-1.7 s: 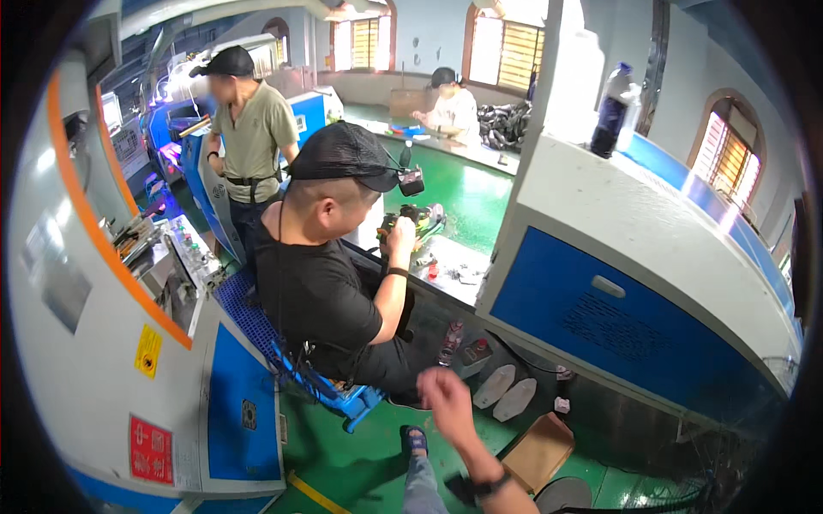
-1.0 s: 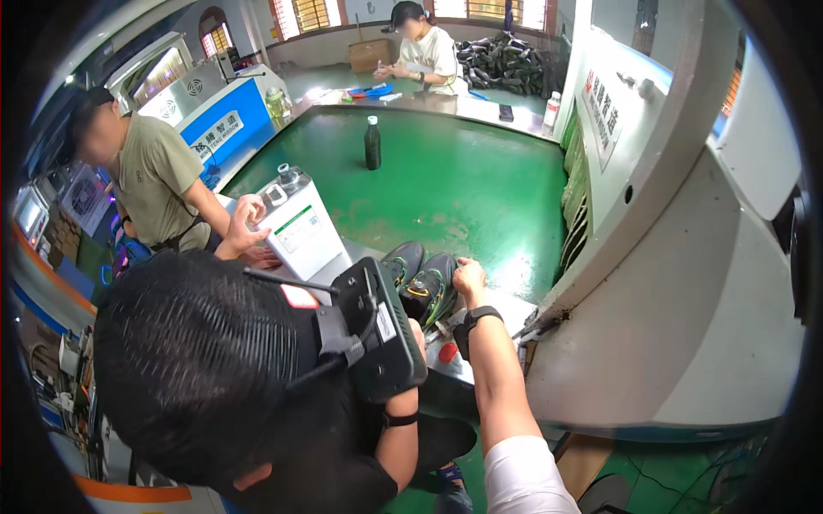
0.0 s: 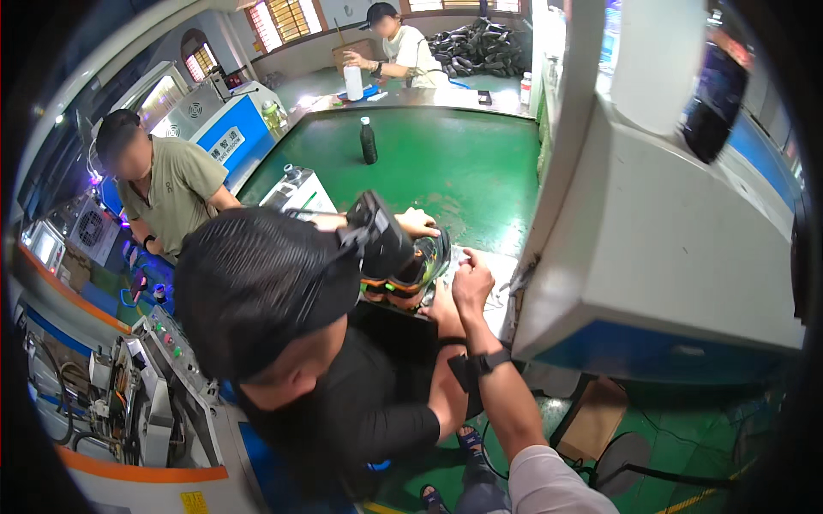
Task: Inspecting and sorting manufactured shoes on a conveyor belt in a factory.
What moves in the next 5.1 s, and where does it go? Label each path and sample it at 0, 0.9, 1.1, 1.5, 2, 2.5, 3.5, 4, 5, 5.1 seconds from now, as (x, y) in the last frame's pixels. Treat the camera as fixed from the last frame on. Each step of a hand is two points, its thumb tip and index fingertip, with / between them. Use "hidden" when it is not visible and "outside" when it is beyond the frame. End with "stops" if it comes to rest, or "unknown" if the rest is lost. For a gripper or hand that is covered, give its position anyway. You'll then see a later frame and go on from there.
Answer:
left hand: (452, 453)/(445, 442) outside outside outside outside outside unknown
right hand: (468, 263)/(465, 250) outside outside outside outside unknown

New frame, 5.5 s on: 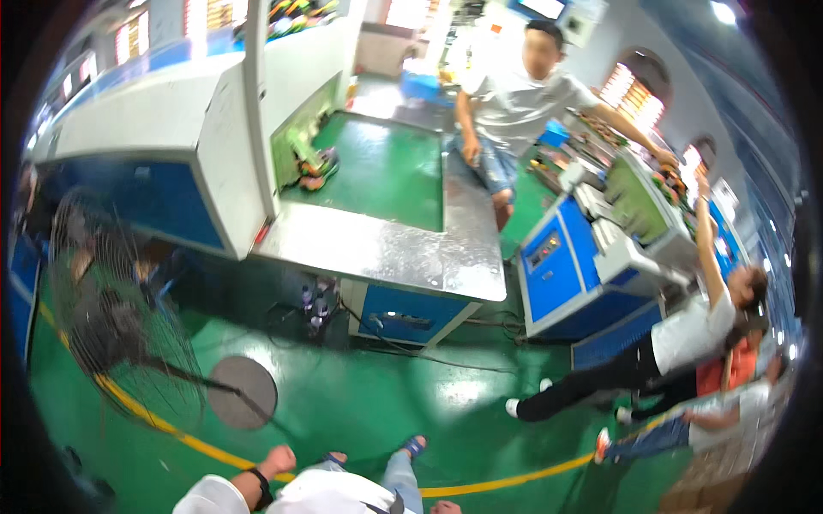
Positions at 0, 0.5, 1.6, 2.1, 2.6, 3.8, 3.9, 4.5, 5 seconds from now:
black sneaker with green and orange trim: hidden hidden hidden hidden hidden (302, 169) (339, 167) (397, 248) (400, 255)
black sneaker with green and orange trim: hidden hidden hidden hidden (264, 182) (327, 169) (373, 158) (452, 209) (442, 169)
left hand: (293, 456)/(290, 459) (345, 347)/(339, 337) (347, 269)/(314, 253) (301, 164)/(297, 156) (246, 185)/(240, 192) (293, 182)/(286, 184) (332, 185)/(329, 184) (412, 281)/(401, 278) (397, 278)/(384, 252)
right hand: (437, 502)/(436, 503) (456, 350)/(453, 348) (418, 257)/(419, 247) (418, 261)/(420, 254) (417, 271)/(419, 264) (409, 260)/(411, 251) (408, 256)/(411, 247) (428, 268)/(439, 273) (408, 231)/(420, 228)

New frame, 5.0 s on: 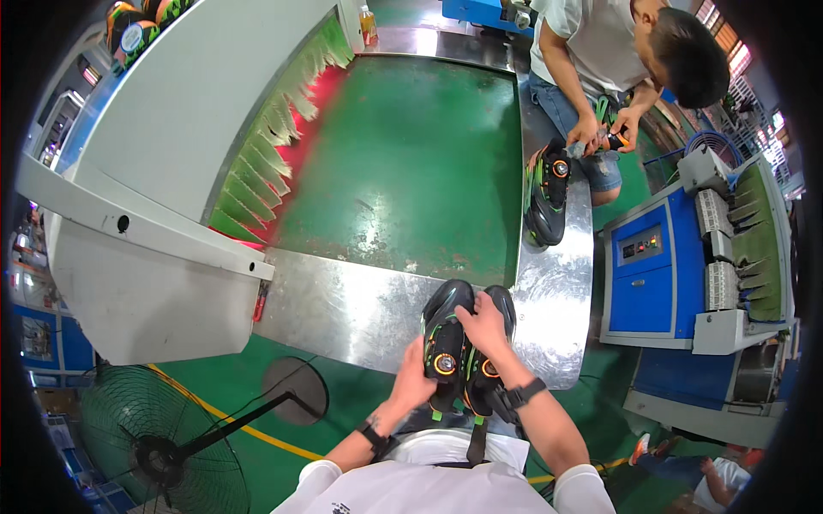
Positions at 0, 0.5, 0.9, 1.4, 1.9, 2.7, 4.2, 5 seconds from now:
black sneaker with green and orange trim: (446, 344) (437, 401) (490, 442) (492, 454) (502, 445) (507, 435) (499, 410) (504, 429)
left hand: (439, 376)/(423, 336) (396, 475)/(395, 376) (471, 472)/(442, 364) (476, 476)/(444, 388) (492, 476)/(459, 405) (503, 446)/(460, 376) (446, 391)/(437, 331) (447, 431)/(429, 366)
right hand: (459, 307)/(481, 287) (452, 359)/(472, 310) (523, 450)/(545, 365) (586, 419)/(519, 385) (577, 415)/(531, 378) (572, 375)/(530, 369) (519, 350)/(487, 319) (518, 376)/(481, 355)

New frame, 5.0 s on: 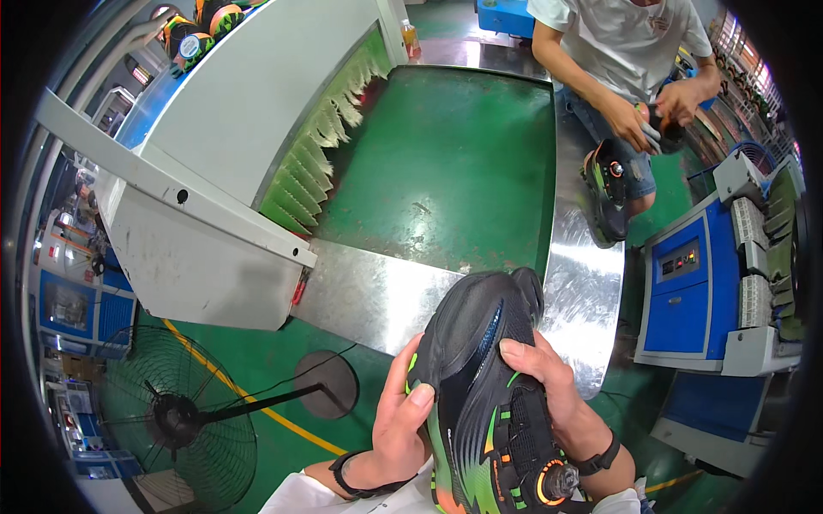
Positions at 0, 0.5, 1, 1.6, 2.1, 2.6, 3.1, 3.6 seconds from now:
black sneaker with green and orange trim: (489, 401) (486, 404) (485, 406) (484, 395) (493, 383) (491, 373) (524, 367) (477, 340)
left hand: (427, 385)/(429, 333) (422, 404)/(420, 340) (422, 425)/(416, 335) (415, 414)/(431, 341) (434, 398)/(438, 327) (443, 383)/(422, 321) (487, 372)/(497, 331) (445, 345)/(460, 319)
right hand: (504, 344)/(478, 327) (503, 362)/(480, 329) (505, 370)/(484, 325) (501, 357)/(484, 317) (514, 344)/(493, 306) (513, 335)/(488, 298) (567, 290)/(522, 289) (528, 391)/(545, 320)

